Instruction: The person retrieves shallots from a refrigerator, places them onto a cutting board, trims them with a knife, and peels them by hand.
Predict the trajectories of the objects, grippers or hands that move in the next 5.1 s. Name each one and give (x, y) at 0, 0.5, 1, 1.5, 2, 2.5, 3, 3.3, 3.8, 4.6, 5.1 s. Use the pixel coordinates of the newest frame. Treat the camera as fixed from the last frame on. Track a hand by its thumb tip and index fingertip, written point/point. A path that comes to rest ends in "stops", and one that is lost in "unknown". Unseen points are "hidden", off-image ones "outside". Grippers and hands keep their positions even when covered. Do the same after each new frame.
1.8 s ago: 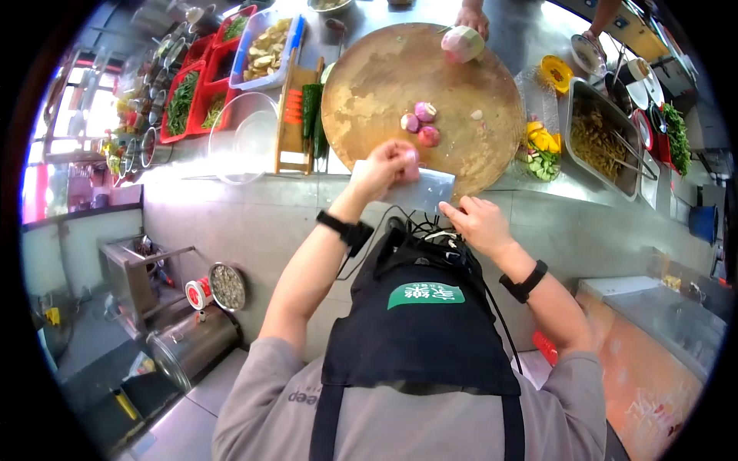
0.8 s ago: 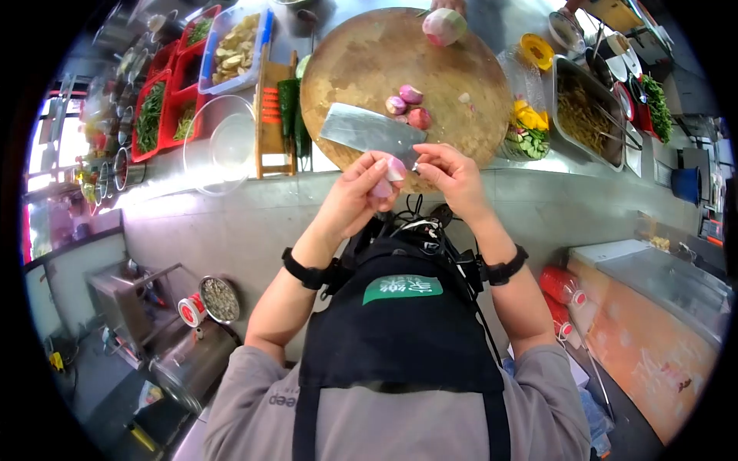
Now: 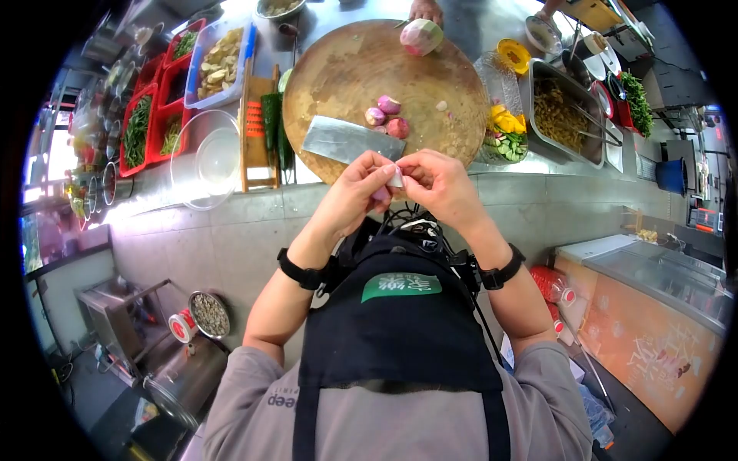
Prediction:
small pink shallot: (387, 183) (396, 177) (407, 166) (406, 159) (406, 164) (394, 164) (406, 177) (429, 171) (416, 164) (407, 170) (416, 160)
left hand: (390, 164)/(393, 170) (400, 163)/(401, 166) (410, 149)/(408, 151) (413, 153)/(414, 161) (409, 168)/(414, 147) (397, 161)/(406, 146) (410, 160)/(412, 151) (405, 162)/(393, 151) (415, 174)/(408, 160) (411, 185)/(411, 161) (417, 167)/(421, 148)
right hand: (403, 180)/(399, 169) (409, 168)/(407, 163) (415, 154)/(417, 148) (413, 159)/(413, 158) (415, 154)/(417, 151) (428, 142)/(432, 132) (437, 144)/(428, 143) (422, 154)/(419, 159) (421, 157)/(414, 157) (418, 168)/(409, 166) (425, 165)/(419, 159)

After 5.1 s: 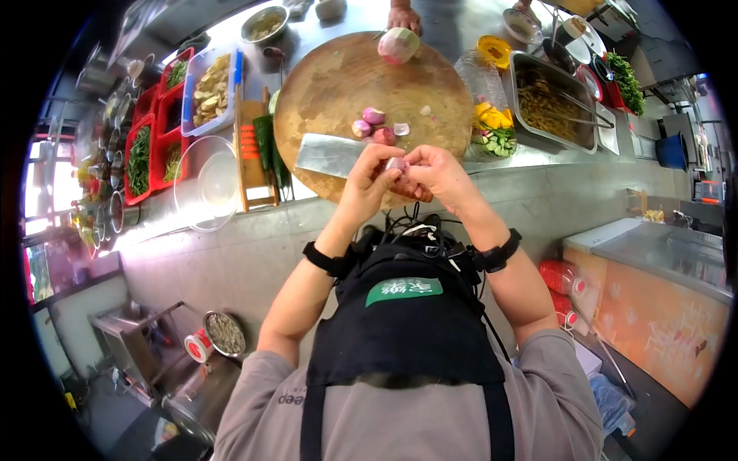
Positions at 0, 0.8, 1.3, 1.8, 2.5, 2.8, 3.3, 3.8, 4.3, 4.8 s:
cleaver with wooden handle: (338, 157) (338, 157) (338, 157) (338, 157) (338, 157) (338, 157) (354, 159) (376, 145) (360, 169) (357, 175)
small pink shallot: (398, 167) (424, 133) (520, 97) hidden hidden hidden hidden hidden hidden hidden
purple shallot: (361, 128) (361, 128) (361, 128) (361, 128) (361, 128) (361, 128) (326, 116) (341, 175) (337, 170) (337, 168)
left hand: (399, 174)/(401, 155) (422, 131)/(417, 128) (485, 111)/(473, 99) (479, 137)/(476, 131) (400, 168)/(395, 162) (359, 139)/(353, 132) (323, 114)/(324, 109) (337, 175)/(337, 166) (338, 177)/(331, 166) (341, 175)/(337, 164)
right hand: (407, 171)/(401, 166) (427, 119)/(423, 112) (480, 81)/(474, 83) (475, 93)/(466, 95) (471, 97)/(468, 97) (458, 116)/(450, 110) (397, 189)/(379, 167) (406, 187)/(406, 169) (403, 198)/(398, 185) (410, 206)/(402, 191)

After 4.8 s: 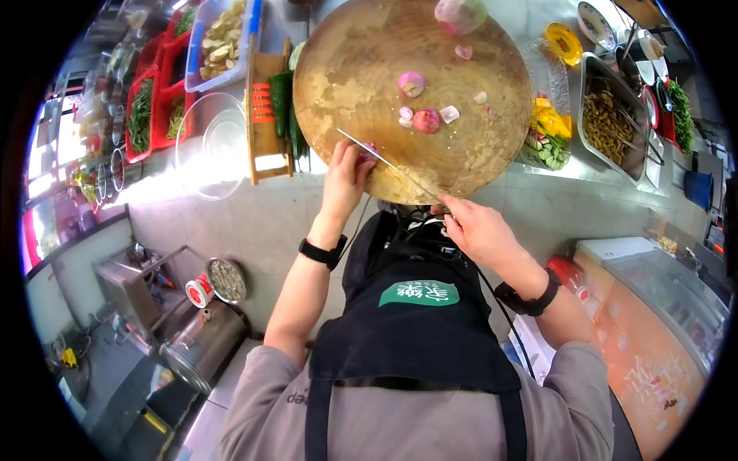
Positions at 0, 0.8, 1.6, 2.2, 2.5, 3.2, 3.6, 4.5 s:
cleaver with wooden handle: (390, 165) (410, 148) (410, 158) (403, 150) (412, 134) (407, 159) stops
right hand: (448, 221)/(442, 199) (453, 195)/(451, 186) (450, 208)/(446, 195) (434, 194)/(434, 194) (445, 186)/(448, 186) (450, 205)/(445, 194) stops

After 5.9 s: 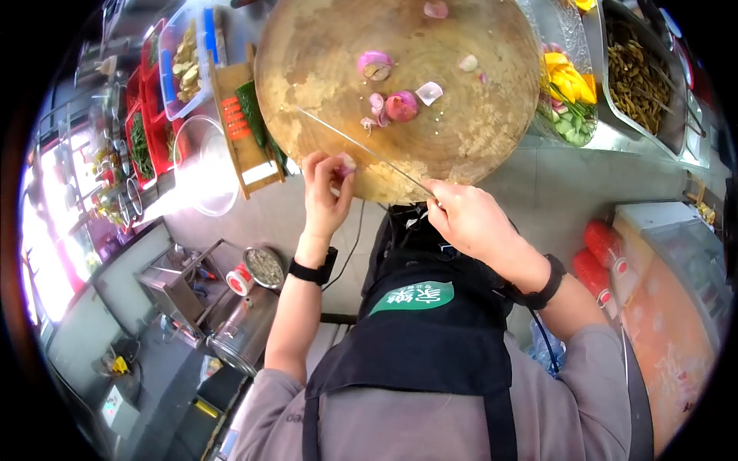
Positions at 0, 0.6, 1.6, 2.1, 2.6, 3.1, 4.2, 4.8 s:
cleaver with wooden handle: (369, 151) (334, 145) (311, 150) stops
purple shallot: (344, 168) (331, 207) (351, 283) (358, 277) (364, 282) (369, 265) (375, 251) (415, 175)
left hand: (347, 174)/(340, 160) (316, 217)/(312, 195) (330, 292)/(314, 278) (339, 289)/(332, 267) (346, 298)/(338, 275) (352, 277)/(338, 269) (349, 254)/(333, 252) (370, 124)/(364, 110)
right hand: (431, 201)/(436, 195) (391, 192)/(371, 168) (348, 292)/(344, 258) (356, 297)/(345, 244) (362, 300)/(351, 246) (365, 284)/(357, 239) (373, 268)/(365, 222) (414, 189)/(415, 150)

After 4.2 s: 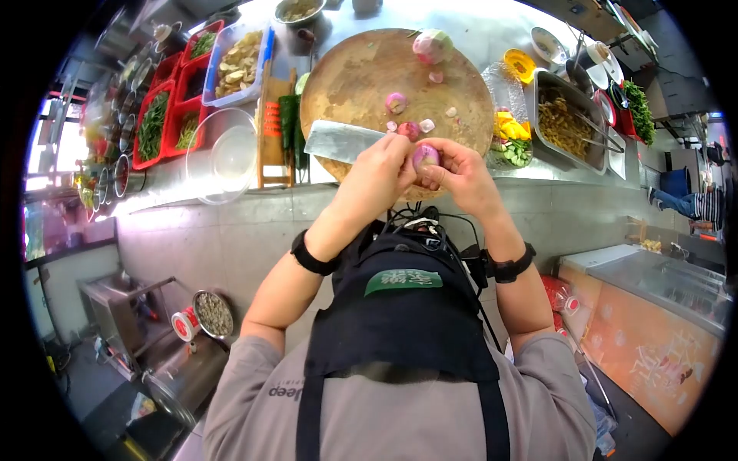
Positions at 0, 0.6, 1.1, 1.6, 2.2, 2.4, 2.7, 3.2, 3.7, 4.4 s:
purple shallot: (426, 158) (432, 147) (421, 146) (423, 138) (434, 135) (432, 137) (433, 138) (437, 144) stops
left hand: (409, 160)/(401, 155) (399, 127)/(396, 119) (414, 155)/(415, 147) (419, 146)/(418, 137) (428, 139)/(428, 126) (427, 142)/(430, 128) (419, 134)/(425, 123) (431, 150)/(443, 132) (434, 144)/(439, 129) (436, 144)/(438, 131)
right hand: (422, 170)/(417, 147) (433, 152)/(432, 135) (421, 156)/(419, 135) (427, 147)/(419, 129) (442, 137)/(439, 128) (441, 138)/(437, 128) (445, 137)/(438, 130) stops

